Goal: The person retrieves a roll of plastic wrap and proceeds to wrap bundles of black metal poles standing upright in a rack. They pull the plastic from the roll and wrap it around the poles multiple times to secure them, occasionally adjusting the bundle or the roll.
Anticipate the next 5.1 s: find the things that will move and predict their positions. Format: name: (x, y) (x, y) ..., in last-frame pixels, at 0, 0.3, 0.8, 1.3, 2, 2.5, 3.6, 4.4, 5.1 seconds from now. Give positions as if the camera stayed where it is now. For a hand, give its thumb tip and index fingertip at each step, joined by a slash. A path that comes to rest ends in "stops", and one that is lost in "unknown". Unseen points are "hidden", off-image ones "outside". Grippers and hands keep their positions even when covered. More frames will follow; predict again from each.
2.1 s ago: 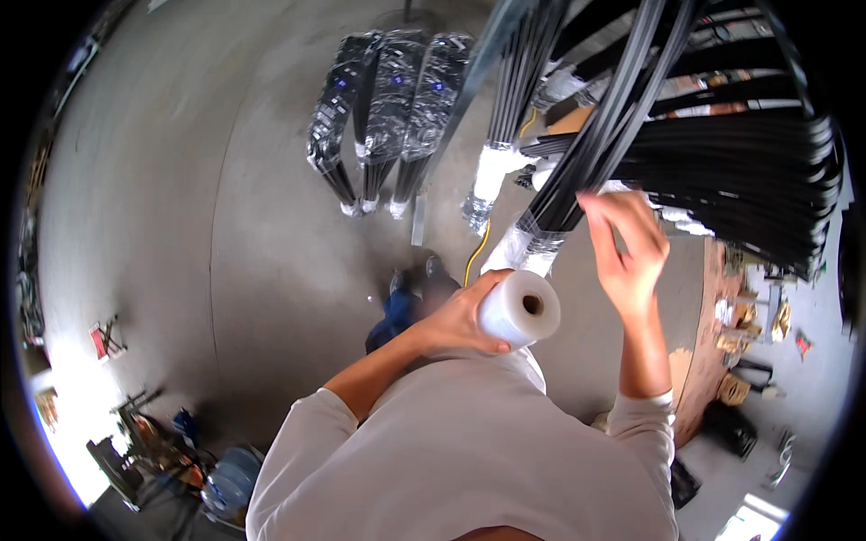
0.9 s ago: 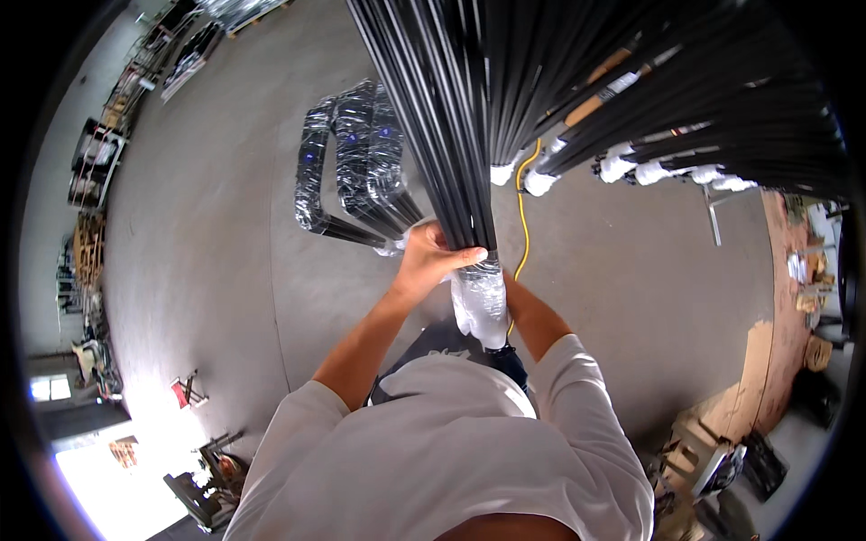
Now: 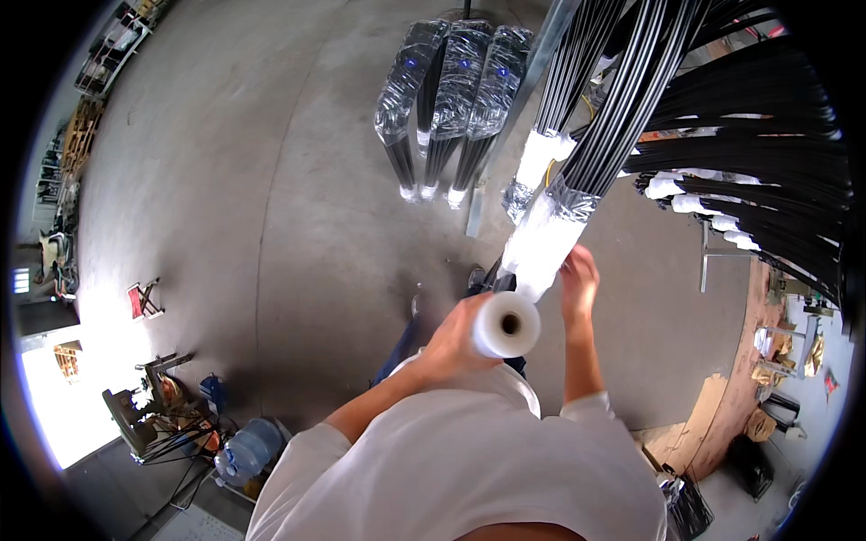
roll of clear plastic wrap: (506, 326) (511, 324) (577, 357) (461, 221) (462, 323) (522, 343) (433, 271) (486, 330) (565, 330)
bundle of black metal poles: (612, 135) (612, 135) (596, 161) (597, 167) (597, 167) (597, 167) (597, 167) (597, 167) (577, 185)
left hand: (497, 361)/(487, 289) (496, 358)/(490, 294) (570, 245)/(548, 212) (523, 249)/(515, 199) (471, 357)/(445, 296) (490, 355)/(508, 309) (453, 298)/(426, 262) (474, 365)/(462, 320) (519, 313)/(516, 288)
right hand: (579, 256)/(570, 247) (477, 357)/(530, 316) (562, 370)/(597, 344) (499, 234)/(480, 220) (547, 274)/(534, 260) (501, 357)/(552, 317) (460, 274)/(432, 247) (462, 342)/(509, 319) (560, 327)/(574, 319)

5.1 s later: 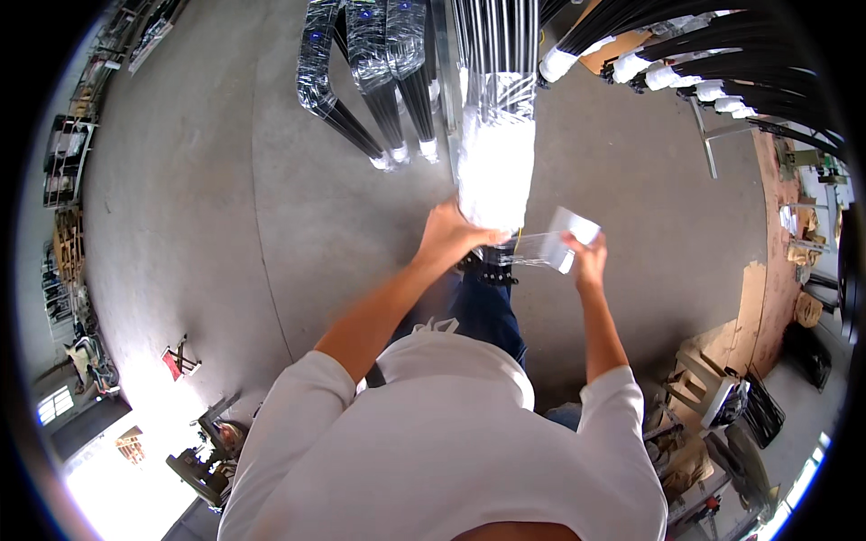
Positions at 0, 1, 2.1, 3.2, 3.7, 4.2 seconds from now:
roll of clear plastic wrap: (570, 239) (398, 286) (569, 252) (402, 303) (435, 307) (474, 320)
bundle of black metal poles: (497, 68) (454, 52) (498, 73) (511, 90) (511, 90) (499, 72)
left hand: (501, 232)/(490, 207) (423, 314)/(371, 285) (499, 254)/(485, 220) (408, 323)/(405, 289) (455, 337)/(424, 294) (478, 243)/(482, 216)
right hand: (563, 238)/(577, 225) (504, 259)/(500, 254) (566, 250)/(578, 236) (433, 277)/(408, 290) (429, 350)/(450, 296) (456, 348)/(490, 295)

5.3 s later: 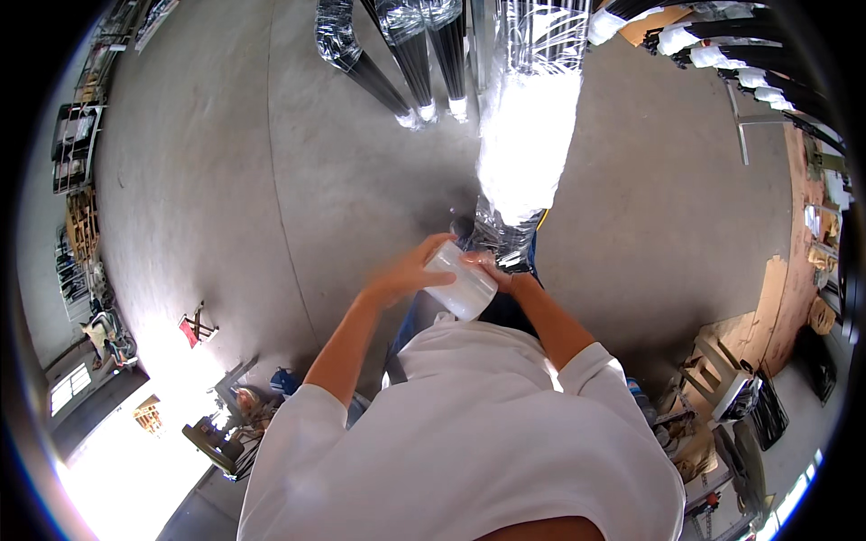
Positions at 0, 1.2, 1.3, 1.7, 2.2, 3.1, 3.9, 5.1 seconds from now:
roll of clear plastic wrap: (460, 281) (585, 239) (630, 199) (565, 232) (493, 267) (507, 312) (420, 273) (526, 237)
bundle of black metal poles: (541, 34) (552, 26) (547, 26) (520, 24) (512, 16) (490, 2) (490, 2) outside
left hand: (454, 280)/(455, 241) (483, 167)/(512, 179) (479, 181)/(513, 192) (497, 255)/(483, 187) (503, 261)/(507, 210) (493, 231)/(479, 184) (430, 307)/(407, 249) (441, 217)/(456, 175)
right hand: (458, 256)/(453, 260) (576, 295)/(624, 212) (616, 237)/(658, 178) (508, 223)/(499, 195) (551, 272)/(521, 241) (526, 345)/(538, 271) (461, 201)/(432, 201) (505, 259)/(550, 221)

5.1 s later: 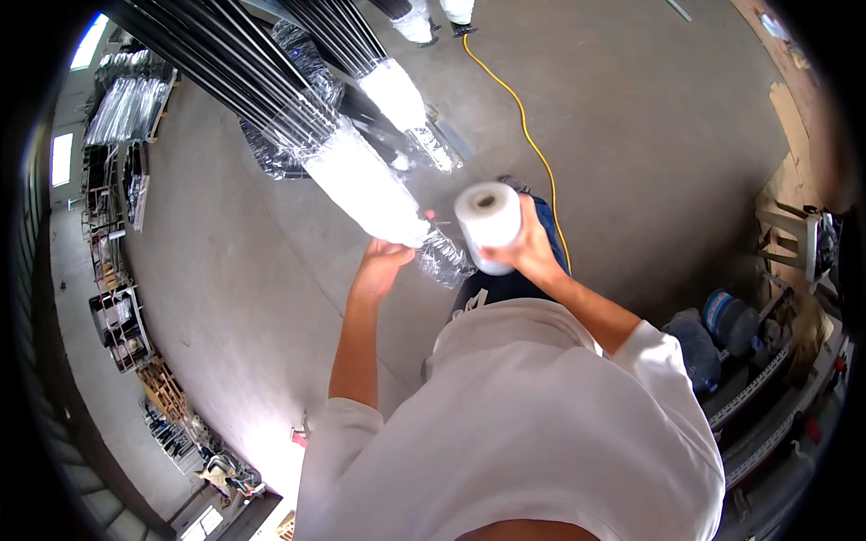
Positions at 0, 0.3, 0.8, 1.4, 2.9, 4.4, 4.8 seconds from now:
roll of clear plastic wrap: (490, 226) (484, 274) (429, 270) (378, 278) (511, 215) (543, 238) (519, 267)
bundle of black metal poles: (277, 108) (300, 94) (300, 94) (300, 94) (302, 55) (308, 44) (303, 56)
left hand: (414, 251)/(412, 211) (430, 242)/(405, 214) (450, 286)/(417, 265) (390, 287)/(377, 277) (448, 235)/(437, 212) (456, 231)/(455, 194) (448, 239)/(451, 197)
right hand: (481, 254)/(506, 199) (486, 319)/(500, 247) (454, 274)/(456, 245) (400, 222)/(390, 236) (535, 192)/(488, 197) (568, 209)/(504, 214) (556, 246)/(477, 245)

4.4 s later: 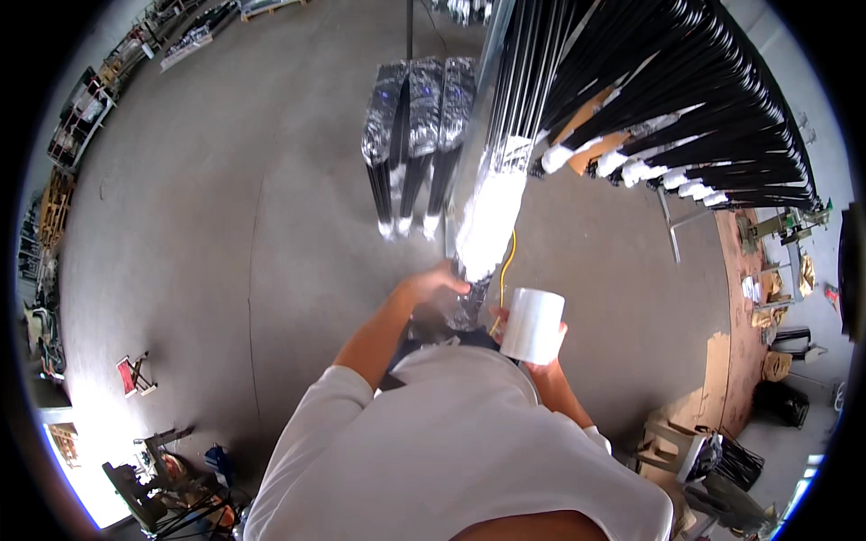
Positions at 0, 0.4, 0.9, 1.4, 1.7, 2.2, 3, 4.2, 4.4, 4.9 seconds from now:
roll of clear plastic wrap: (532, 326) (520, 330) (650, 341) (521, 311) (509, 306) (504, 305) (510, 312) (569, 148) (587, 152) (612, 203)
bundle of black metal poles: (517, 108) (515, 113) (522, 120) (524, 118) (514, 109) (512, 121) (519, 106) (513, 41) (504, 49) (520, 39)
left hand: (465, 289)/(472, 268) (464, 289)/(472, 267) (480, 286)/(487, 273) (475, 287)/(483, 273) (464, 279)/(472, 262) (464, 275)/(475, 262) (467, 265)/(475, 253) (465, 231)/(480, 221) (471, 219)/(486, 210) (509, 142)/(516, 132)
right hand: (561, 315)/(514, 297) (555, 326)/(495, 302) (679, 281)/(623, 225) (561, 311)/(505, 282) (538, 293)/(493, 275) (536, 305)/(481, 280) (546, 311)/(494, 285) (602, 161)/(560, 115) (619, 163)/(580, 120) (640, 222)/(618, 175)

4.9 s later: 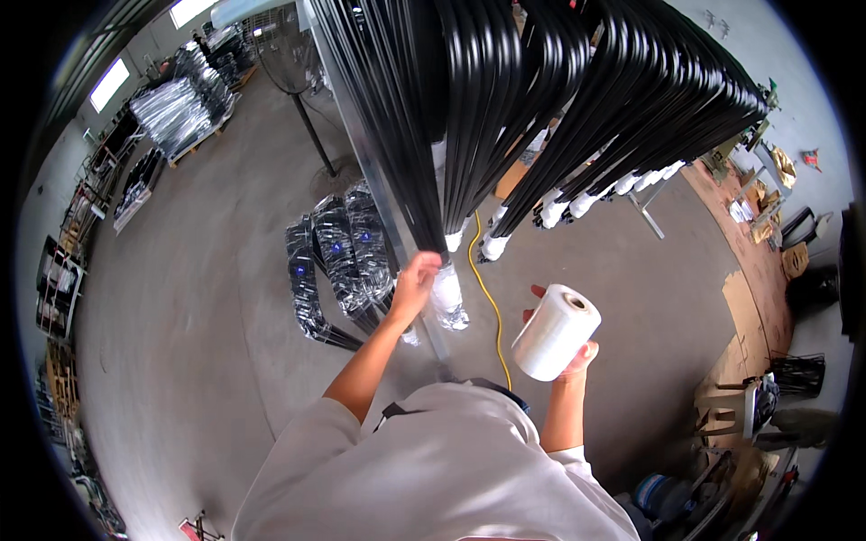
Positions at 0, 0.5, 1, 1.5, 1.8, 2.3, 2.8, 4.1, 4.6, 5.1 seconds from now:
roll of clear plastic wrap: (555, 331) (527, 268) (508, 220) (533, 185) (516, 133) (498, 89) (523, 311) (548, 316) (524, 306) (527, 301)
bundle of black metal poles: (399, 149) (369, 104) stops
bundle of black metal poles: (474, 108) (455, 99) (423, 103) (482, 99) (468, 57) (451, 50) (481, 118) (477, 152) stops
left hand: (435, 274)/(437, 260) (469, 193)/(466, 184) (456, 203)/(457, 199) (476, 167)/(475, 181) (459, 121)/(467, 134) (451, 86)/(458, 116) (467, 159)/(465, 160) (532, 327)/(522, 323) (504, 284)/(495, 287) (497, 294)/(496, 293)
right hand: (589, 346)/(555, 285) (548, 294)/(523, 222) (521, 251)/(505, 186) (556, 213)/(526, 147) (541, 139)/(508, 98) (522, 80)/(498, 73) (540, 325)/(516, 284) (561, 309)/(544, 289) (537, 315)/(525, 293) (544, 302)/(521, 294)

